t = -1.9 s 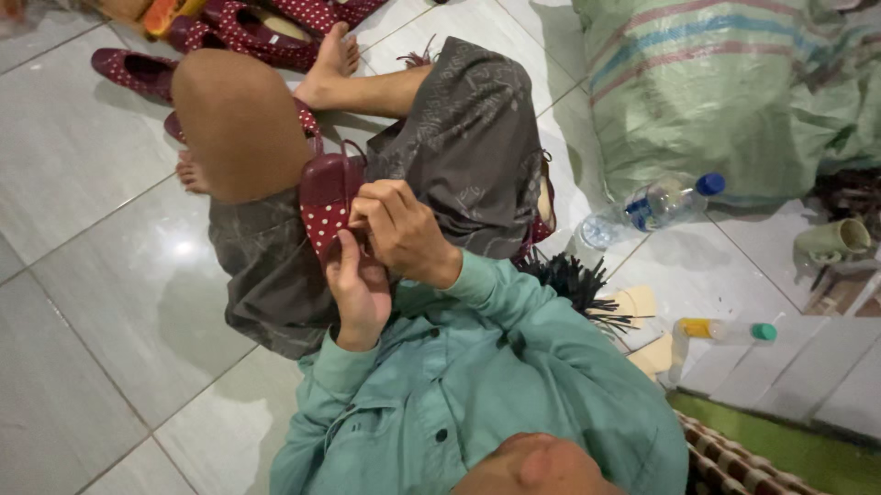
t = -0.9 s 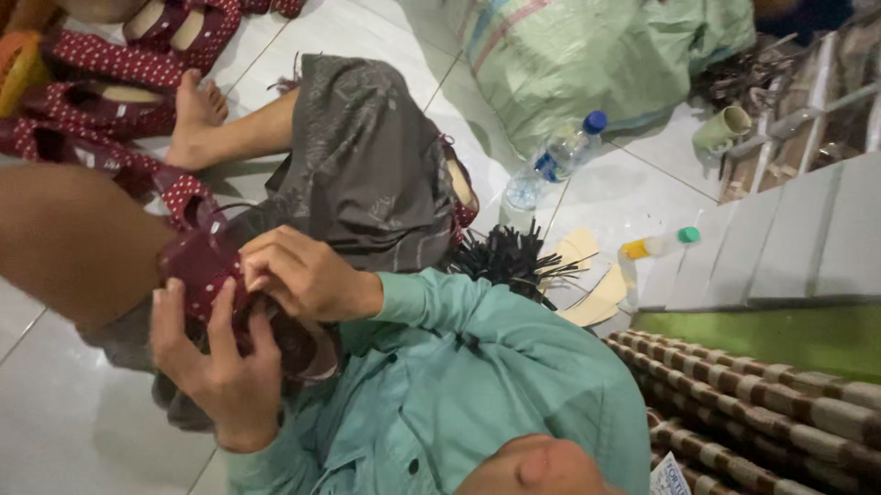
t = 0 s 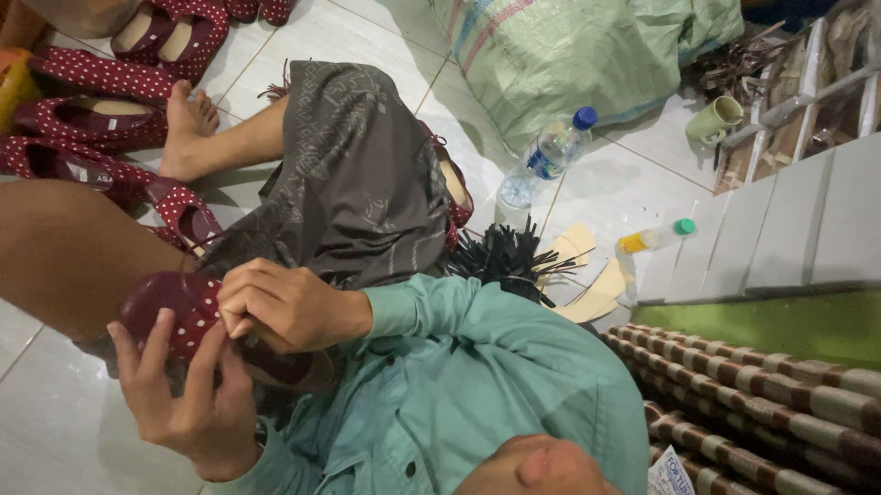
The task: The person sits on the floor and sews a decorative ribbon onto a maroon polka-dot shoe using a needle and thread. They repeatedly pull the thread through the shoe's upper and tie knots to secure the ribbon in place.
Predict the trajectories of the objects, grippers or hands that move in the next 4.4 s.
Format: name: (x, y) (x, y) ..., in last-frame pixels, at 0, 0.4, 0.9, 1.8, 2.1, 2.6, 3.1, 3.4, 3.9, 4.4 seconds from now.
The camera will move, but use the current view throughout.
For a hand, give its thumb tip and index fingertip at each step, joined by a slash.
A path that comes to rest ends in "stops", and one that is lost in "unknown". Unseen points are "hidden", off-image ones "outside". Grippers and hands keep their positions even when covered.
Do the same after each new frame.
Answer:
maroon polka-dot shoe: (209, 319) (228, 328) (244, 336) (245, 332) (244, 332) (215, 380) (213, 384) (213, 386) (215, 361) (225, 338)
thin maroon ribbon lace: (204, 242) (198, 248) (158, 245) (217, 199) (263, 280) (294, 265) (303, 264) (328, 280) (327, 244) (285, 243)
left hand: (229, 333)/(222, 333) (227, 328)/(227, 321) (238, 326)/(227, 314) (223, 327)/(218, 322) (223, 317)/(222, 316) (195, 348)/(191, 340) (191, 333)/(179, 333) (187, 331)/(170, 330) (201, 326)/(185, 326) (219, 326)/(207, 324)
right hand: (229, 328)/(236, 313) (223, 293)/(207, 270) (208, 308)/(191, 294) (216, 257)/(197, 261) (304, 241)/(294, 261) (369, 255)/(342, 263) (379, 280)/(350, 253) (407, 296)/(369, 275) (399, 299)/(395, 287) (317, 306)/(311, 299)

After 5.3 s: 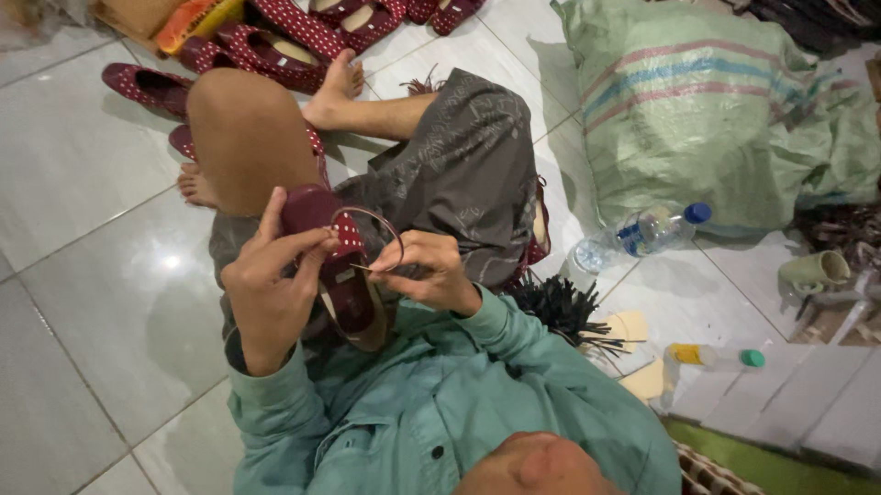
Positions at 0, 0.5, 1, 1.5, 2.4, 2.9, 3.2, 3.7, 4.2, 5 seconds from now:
maroon polka-dot shoe: (341, 268) (338, 269) (335, 272) (334, 269) (322, 287) (317, 283) (317, 282) (313, 284) (323, 273) (318, 276)
thin maroon ribbon lace: (388, 227) (394, 211) (406, 204) (399, 228) (390, 235) (384, 233) (386, 235) (379, 236) (379, 230) (379, 203)
left hand: (325, 240)/(322, 229) (327, 242)/(317, 235) (326, 238)/(315, 231) (332, 239)/(317, 224) (336, 245)/(330, 235) (339, 242)/(330, 233) (339, 241)/(330, 233) (340, 240)/(328, 229) (341, 232)/(338, 220) (329, 238)/(327, 228)
right hand: (373, 277)/(382, 265) (393, 259)/(403, 250) (404, 249)/(412, 241) (385, 265)/(397, 258) (354, 267)/(356, 264) (341, 272)/(338, 276) (341, 273)/(336, 278) (333, 269)/(319, 273) (327, 261)/(315, 256) (335, 239)/(360, 201)

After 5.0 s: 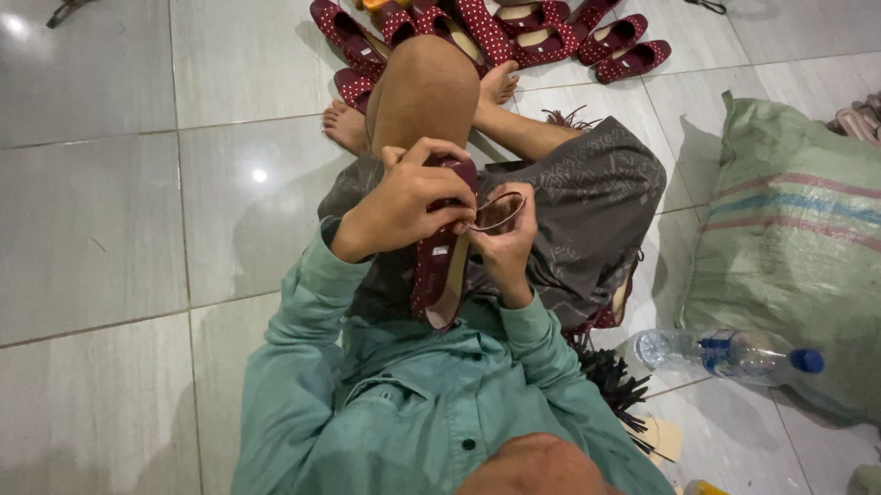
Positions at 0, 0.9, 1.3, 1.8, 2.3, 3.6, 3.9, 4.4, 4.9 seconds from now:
maroon polka-dot shoe: (442, 245) (455, 232) (445, 236) (435, 238) (442, 237) (424, 245) (420, 248) (427, 238) (430, 234)
thin maroon ribbon lace: (518, 206) (468, 213) (466, 213) (482, 213) (504, 207) (490, 208) (498, 215) (477, 204) (492, 224)
left hand: (466, 217)/(470, 208) (454, 210)/(460, 196) (439, 205)/(447, 196) (419, 213)/(427, 201) (438, 204)/(444, 197) (448, 208)/(446, 200) (445, 204)/(442, 200) (446, 200)/(441, 189) (442, 196)/(439, 188)
right hand: (459, 220)/(497, 198) (477, 216)/(482, 207) (484, 225)/(490, 214) (524, 224)/(533, 216) (569, 209)/(575, 207) (511, 211)/(497, 210) (525, 219)/(511, 216) (461, 218)/(469, 196) (476, 220)/(470, 209)

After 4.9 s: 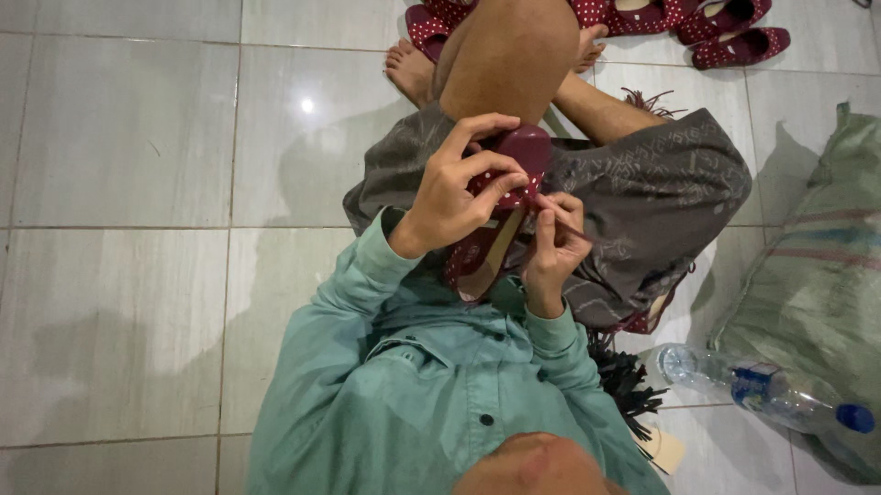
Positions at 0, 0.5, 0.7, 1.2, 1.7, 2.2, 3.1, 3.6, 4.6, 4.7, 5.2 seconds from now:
maroon polka-dot shoe: (498, 220) (500, 216) (502, 215) (526, 208) (534, 219) (534, 225) (531, 224) (531, 224) (532, 224) (528, 222) (511, 217)
thin maroon ribbon lace: (562, 217) (576, 228) (569, 216) (590, 200) (579, 205) (568, 213) (563, 221) (564, 223) (564, 222) (566, 221) (546, 209)
left hand: (520, 181)/(519, 171) (525, 197)/(529, 162) (524, 205)/(537, 181) (544, 190)/(554, 174) (540, 202)/(566, 185) (549, 198)/(560, 189) (539, 204)/(554, 192) (540, 201)/(556, 189) (540, 210)/(558, 190) (539, 218)/(543, 192) (504, 209)/(517, 200)
right hand: (546, 210)/(541, 196) (556, 213)/(547, 198) (586, 217)/(572, 190) (633, 213)/(644, 179) (555, 204)/(552, 187) (549, 208)/(543, 197) (553, 213)/(541, 199) (553, 215)/(541, 200) (570, 221)/(547, 202) stops

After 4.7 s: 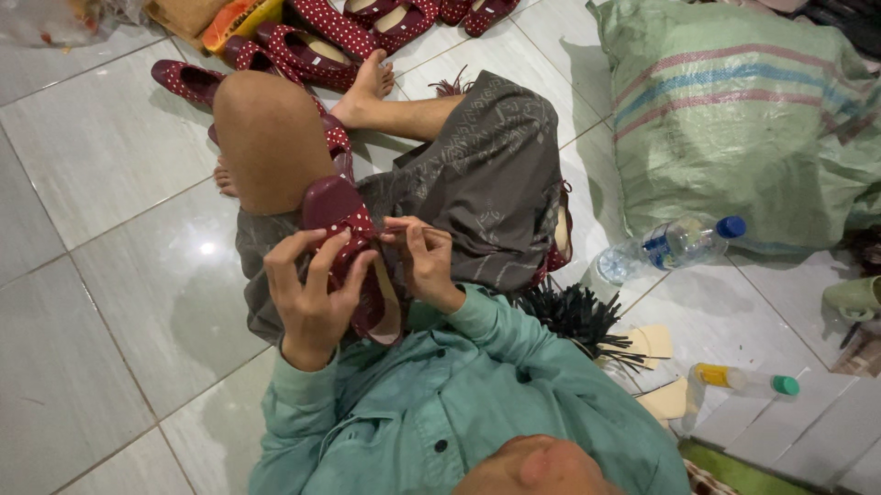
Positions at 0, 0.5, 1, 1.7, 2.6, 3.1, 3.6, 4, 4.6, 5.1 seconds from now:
maroon polka-dot shoe: (355, 261) (344, 264) (341, 258) (328, 281) (330, 287) (325, 289) (330, 288) (326, 283) (325, 276) (331, 274)
thin maroon ribbon lace: (413, 230) (390, 231) (390, 223) (401, 233) (394, 246) (388, 251) (386, 244) (377, 242) (393, 236) (363, 188)
left hand: (366, 251)/(345, 233) (339, 260)/(336, 250) (389, 301)/(344, 262) (321, 258)/(319, 233) (329, 256)/(339, 237) (336, 254)/(331, 240) (339, 255)/(331, 243) (330, 252)/(318, 243) (341, 274)/(330, 245) (342, 266)/(346, 251)
right hand: (414, 226)/(389, 223) (413, 223)/(388, 220) (451, 202)/(430, 181) (374, 244)/(368, 233) (353, 244)/(358, 237) (349, 245)/(356, 236) (353, 242)/(357, 242) (352, 248)/(359, 246) (378, 244)/(375, 236) (377, 211)/(368, 202)

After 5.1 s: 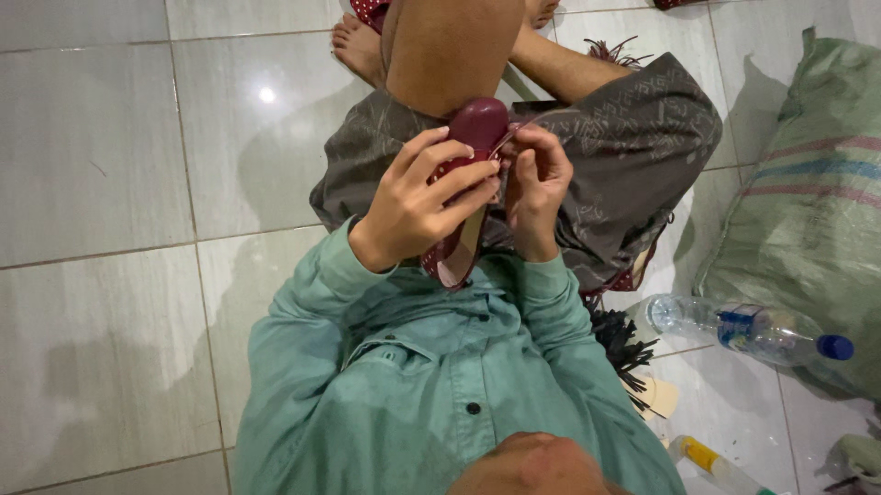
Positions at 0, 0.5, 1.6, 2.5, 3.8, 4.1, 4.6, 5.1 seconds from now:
thin maroon ribbon lace: (526, 121) (536, 111) (544, 168) (514, 203) (525, 178) (523, 172) (520, 189) (525, 220)
left hand: (478, 193)/(493, 180) (481, 203)/(490, 192) (496, 163)/(491, 154) (494, 163)/(488, 152) (491, 167)/(480, 149) stops
right hand: (527, 152)/(520, 138) (507, 152)/(513, 136) (625, 188)/(657, 157) (534, 228)/(529, 220) (480, 209)/(478, 200) (476, 184)/(497, 180) (486, 177)/(496, 170) (564, 267)/(562, 270)

